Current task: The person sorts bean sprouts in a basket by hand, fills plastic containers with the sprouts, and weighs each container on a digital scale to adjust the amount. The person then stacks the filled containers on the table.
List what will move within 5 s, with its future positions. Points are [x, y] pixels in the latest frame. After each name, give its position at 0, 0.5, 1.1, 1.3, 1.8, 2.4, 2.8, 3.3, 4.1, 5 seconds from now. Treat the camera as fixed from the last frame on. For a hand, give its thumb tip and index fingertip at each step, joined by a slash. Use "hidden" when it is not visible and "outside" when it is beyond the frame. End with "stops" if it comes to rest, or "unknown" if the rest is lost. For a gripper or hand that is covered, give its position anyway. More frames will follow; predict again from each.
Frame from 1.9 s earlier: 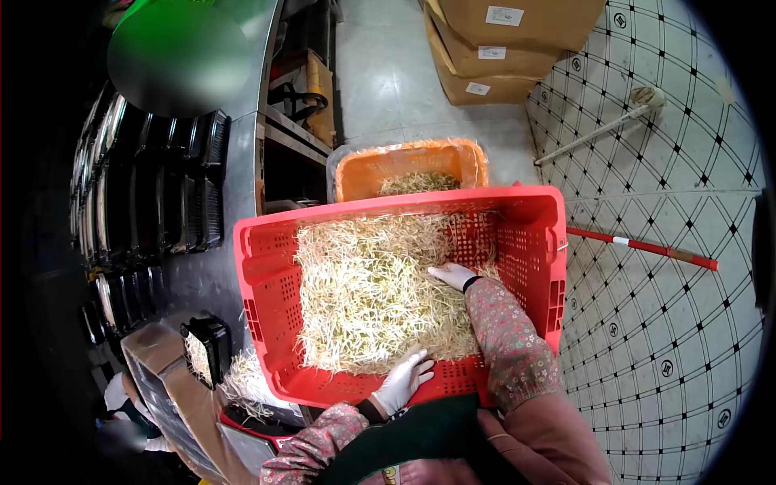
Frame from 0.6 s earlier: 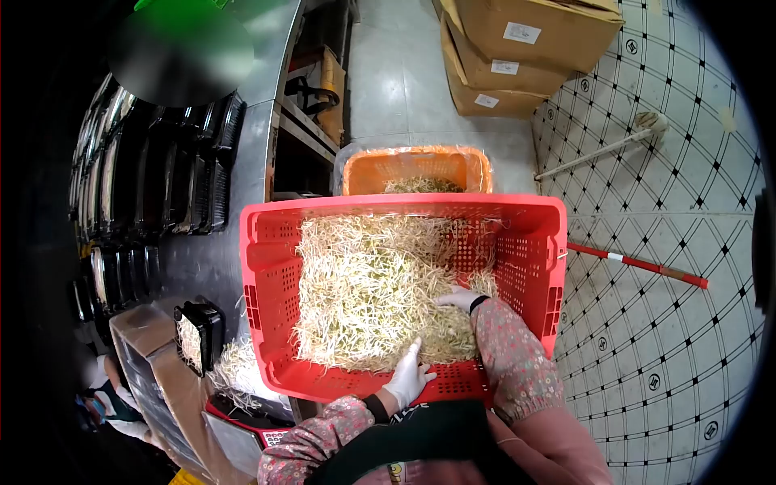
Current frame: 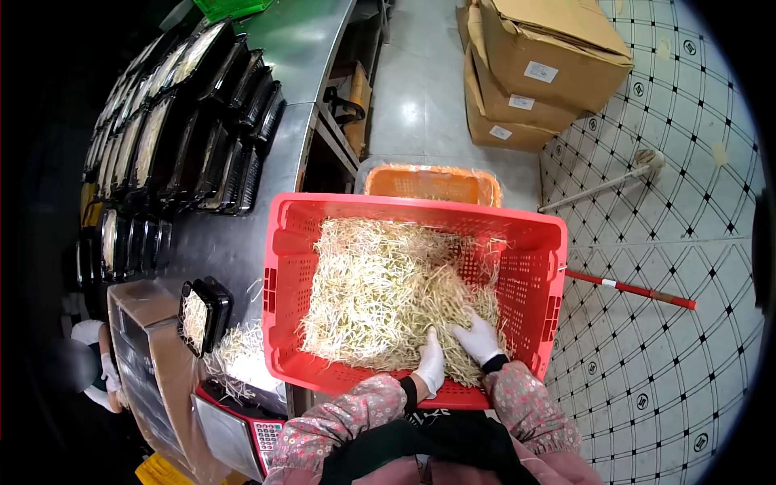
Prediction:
left hand: [427, 325]/[432, 338] [440, 302]/[446, 290] [350, 328]/[365, 321] [331, 325]/[344, 316] [298, 327]/[311, 313] [339, 312]/[343, 303] [330, 314]/[330, 301] [329, 308]/[335, 300] [347, 358]/[346, 301] [336, 335]/[357, 312]
right hand: [452, 325]/[463, 305] [451, 315]/[456, 283] [461, 261]/[480, 245] [412, 284]/[448, 248] [438, 279]/[445, 246] [349, 315]/[363, 290] [388, 309]/[396, 295] [383, 294]/[397, 284] [381, 348]/[385, 285] [386, 308]/[387, 282]

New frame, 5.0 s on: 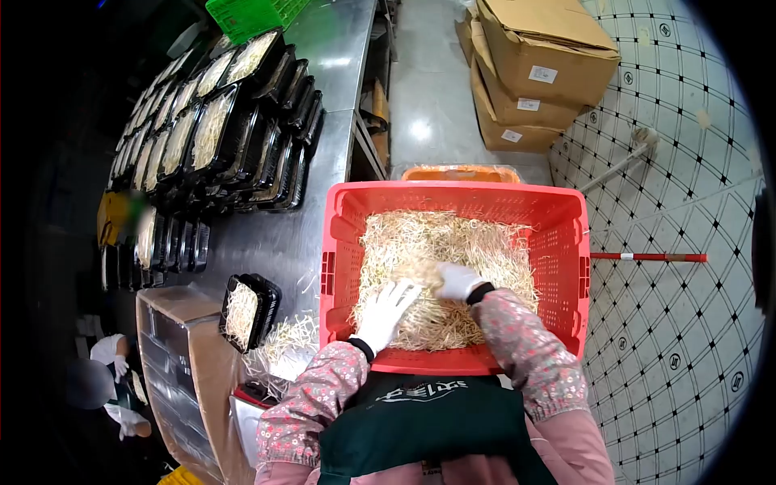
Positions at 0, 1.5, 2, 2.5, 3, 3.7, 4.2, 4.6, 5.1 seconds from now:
black plastic tray of bean sprouts: [242, 313] [233, 367] [263, 452] [266, 445] [260, 437] stops
handful of bean sprouts: hidden hidden [417, 266] [408, 274] [242, 466] [245, 463] [245, 463] [245, 463] hidden
left hand: [393, 315]/[414, 288] [228, 406]/[220, 400] [270, 481]/[262, 475] [258, 472]/[245, 473] [254, 473]/[242, 466] [254, 457]/[241, 453] [247, 484]/[238, 480] outside/[247, 481] [250, 453]/[234, 451]
right hand: [438, 284]/[435, 263] [412, 308]/[417, 250] [419, 282]/[423, 252] [410, 283]/[408, 249] [250, 459]/[226, 457] [243, 432]/[241, 431] [229, 329]/[212, 326] [224, 388]/[193, 374] [254, 428]/[242, 418]

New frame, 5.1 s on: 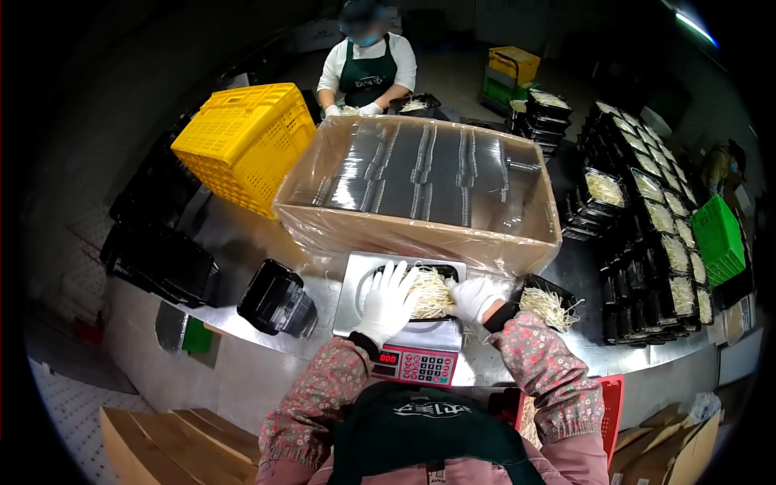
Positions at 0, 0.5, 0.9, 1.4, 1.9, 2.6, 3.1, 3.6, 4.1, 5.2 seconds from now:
black plastic tray of bean sprouts: [420, 292] [420, 292] [420, 292] [420, 292] [420, 292] [416, 293] [377, 299] [431, 296] stops
clear plastic lid: hidden hidden hidden hidden hidden hidden hidden hidden [520, 212] [537, 278]
left hand: [415, 291]/[413, 266] [412, 292]/[407, 264] [384, 304]/[363, 250] [434, 303]/[430, 270] [417, 308]/[400, 256] [425, 295]/[429, 273] [383, 299]/[388, 280] [442, 297]/[447, 272] [362, 257]/[363, 241] [403, 287]/[393, 256]
right hand: [447, 302]/[454, 285] [512, 286]/[515, 279] [556, 320]/[565, 292] [452, 291]/[458, 289] [440, 270]/[440, 263] [482, 289]/[483, 287] [438, 304]/[442, 278] [511, 209]/[536, 199] [531, 210]/[538, 216] [561, 276]/[567, 256]

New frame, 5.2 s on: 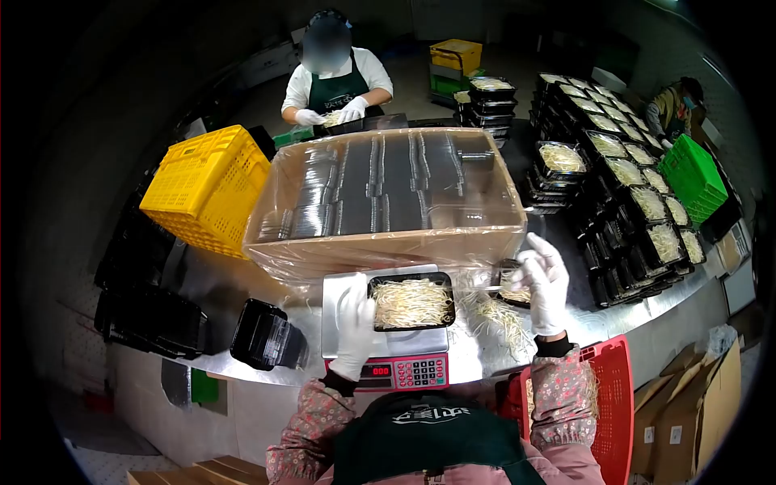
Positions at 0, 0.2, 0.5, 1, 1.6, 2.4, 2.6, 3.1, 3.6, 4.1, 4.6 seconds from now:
black plastic tray of bean sprouts: [411, 302] [411, 302] [411, 302] [405, 306] [403, 304] [566, 224] [553, 229] stops
clear plastic lid: [500, 264] [418, 302] [419, 299] [405, 304] [403, 303] [566, 223] [553, 228] stops
left hand: [372, 301]/[357, 274] [369, 297]/[359, 270] [387, 284]/[386, 261] [371, 284]/[373, 282] [370, 327]/[368, 329] [407, 305]/[410, 294] [395, 314]/[398, 305] [452, 326]/[456, 308] [522, 391]/[544, 372] [556, 395]/[570, 381] [571, 398]/[581, 388]
right hand: [524, 257]/[527, 235] [464, 308]/[472, 266] [451, 286]/[459, 267] [433, 275]/[434, 276] [441, 321]/[450, 318] [575, 234]/[576, 242] [560, 233]/[563, 238] [623, 309]/[621, 306] [572, 477]/[583, 483] [564, 439]/[570, 458] [594, 446]/[603, 444]

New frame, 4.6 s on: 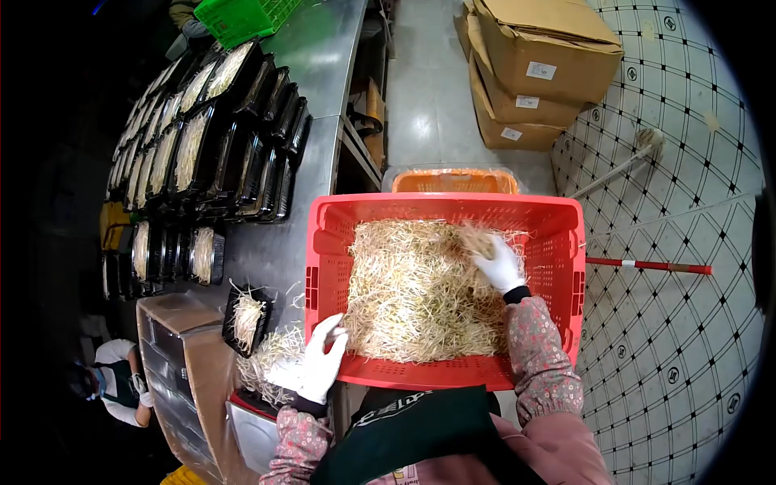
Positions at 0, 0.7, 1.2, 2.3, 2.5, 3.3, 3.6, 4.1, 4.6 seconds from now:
black plastic tray of bean sprouts: [246, 320] [246, 320] [246, 320] [246, 320] [244, 319] [240, 453] [235, 465] stops
handful of bean sprouts: hidden hidden hidden [389, 296] [392, 291] [239, 371] [238, 455] [243, 447] [243, 447]
left hand: [345, 336]/[340, 313] [402, 305]/[411, 243] [387, 300]/[392, 286] [237, 354]/[236, 354] [241, 347]/[240, 341] [258, 468]/[257, 463] [243, 472]/[235, 465] [242, 459]/[230, 456] [239, 456]/[229, 452]
right hand: [470, 255]/[478, 233] [437, 303]/[439, 244] [457, 263]/[456, 255] [399, 308]/[392, 269] [395, 303]/[390, 262] [249, 396]/[227, 373] [234, 453]/[219, 451] [252, 459]/[224, 450] [246, 435]/[225, 425]

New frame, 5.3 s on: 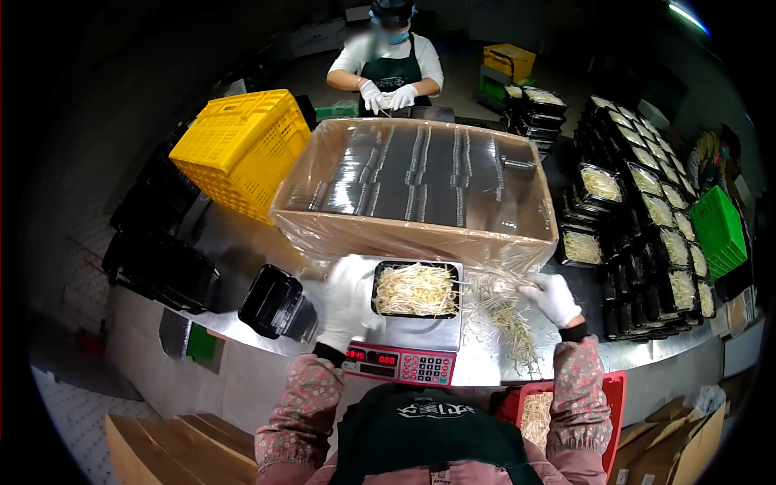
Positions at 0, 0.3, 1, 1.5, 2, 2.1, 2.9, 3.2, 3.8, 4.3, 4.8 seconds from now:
black plastic tray: [270, 302] [270, 299] [467, 300] [542, 303] stops
left hand: [363, 283]/[359, 261] [283, 317]/[274, 310] [437, 324]/[453, 316] [472, 323]/[489, 308] [388, 291]/[377, 256] [413, 297]/[409, 258] [422, 308]/[414, 263] [379, 295]/[369, 260] [431, 301]/[432, 264] [386, 312]/[377, 253] [396, 307]/[388, 246]
right hand: [520, 288]/[525, 287] [531, 311]/[535, 314] [522, 294]/[522, 267] [562, 311]/[563, 296] [432, 290]/[448, 247] [410, 303]/[416, 255] [513, 285]/[517, 283] [548, 316]/[559, 298] [455, 290]/[458, 290] [540, 309]/[543, 305] [422, 308]/[423, 305]

